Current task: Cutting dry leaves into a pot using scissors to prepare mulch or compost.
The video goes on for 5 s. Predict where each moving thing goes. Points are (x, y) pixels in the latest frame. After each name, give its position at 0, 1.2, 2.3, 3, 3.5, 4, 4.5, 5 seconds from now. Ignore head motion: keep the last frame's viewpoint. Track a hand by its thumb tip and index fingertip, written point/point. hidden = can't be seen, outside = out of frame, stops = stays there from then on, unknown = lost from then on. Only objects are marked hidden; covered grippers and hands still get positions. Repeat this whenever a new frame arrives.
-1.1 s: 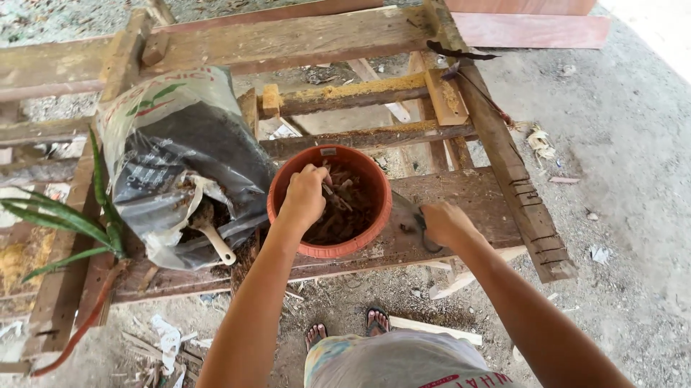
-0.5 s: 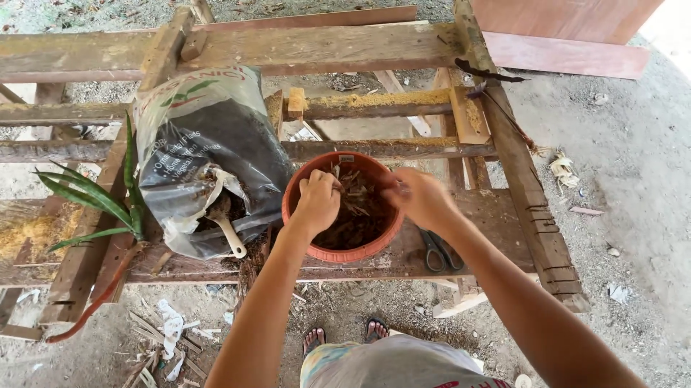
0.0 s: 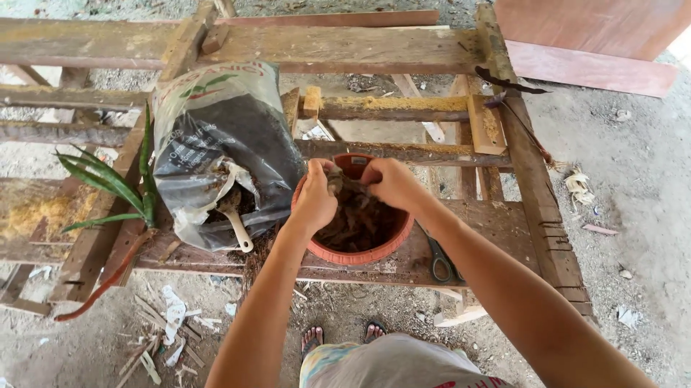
garden trowel with cream handle: (235, 221) (235, 221) (235, 221) (229, 201) (242, 184) (210, 187) (221, 192) (231, 197)
plastic bag of organic soil: (223, 156) (223, 156) (223, 156) (206, 139) (189, 135) (172, 131) (163, 132) (175, 135)
left hand: (331, 191)/(331, 172) (334, 189)/(335, 187) (219, 205)/(218, 204) (181, 188)/(192, 172) (170, 198)/(183, 169) (160, 195)/(174, 160) (148, 191)/(169, 158) (159, 198)/(176, 163)
right hand: (368, 189)/(363, 181) (372, 179)/(369, 171) (304, 185)/(298, 184) (238, 226)/(246, 210) (244, 206)/(240, 187) (226, 219)/(213, 194) (216, 168)/(222, 176) (242, 202)/(240, 183)

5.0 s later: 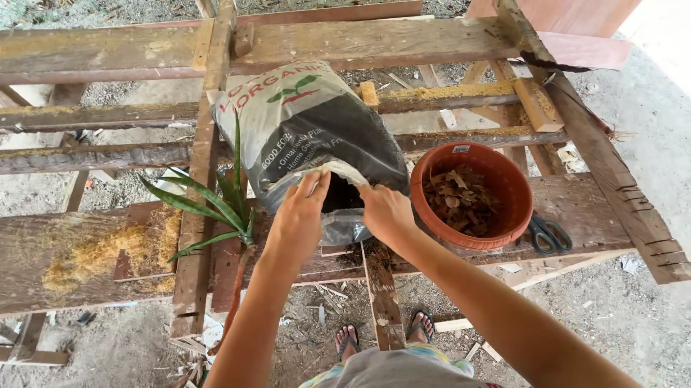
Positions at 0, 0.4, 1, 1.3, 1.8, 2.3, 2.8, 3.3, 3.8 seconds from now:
garden trowel with cream handle: (350, 205) (355, 208) (336, 208) (333, 215) (349, 201) (361, 194) (377, 198) (472, 175) (520, 176)
plastic bag of organic soil: (313, 145) (311, 146) (310, 145) (311, 145) (312, 146) (313, 147) (323, 141) (323, 149) (330, 145)
left hand: (310, 213)/(327, 174) (306, 226)/(324, 179) (306, 212)/(316, 174) (303, 216)/(320, 177) (314, 202)/(342, 166) (316, 192)/(339, 154) (314, 206)/(320, 183) (349, 233)/(331, 212) (348, 229)/(345, 220)
right hand: (369, 207)/(359, 188) (353, 217)/(349, 212) (340, 216)/(340, 213) (324, 220)/(324, 216) (357, 211)/(356, 207) (380, 205)/(378, 204) (399, 211)/(396, 209) (487, 189)/(484, 184) (540, 188)/(534, 182)

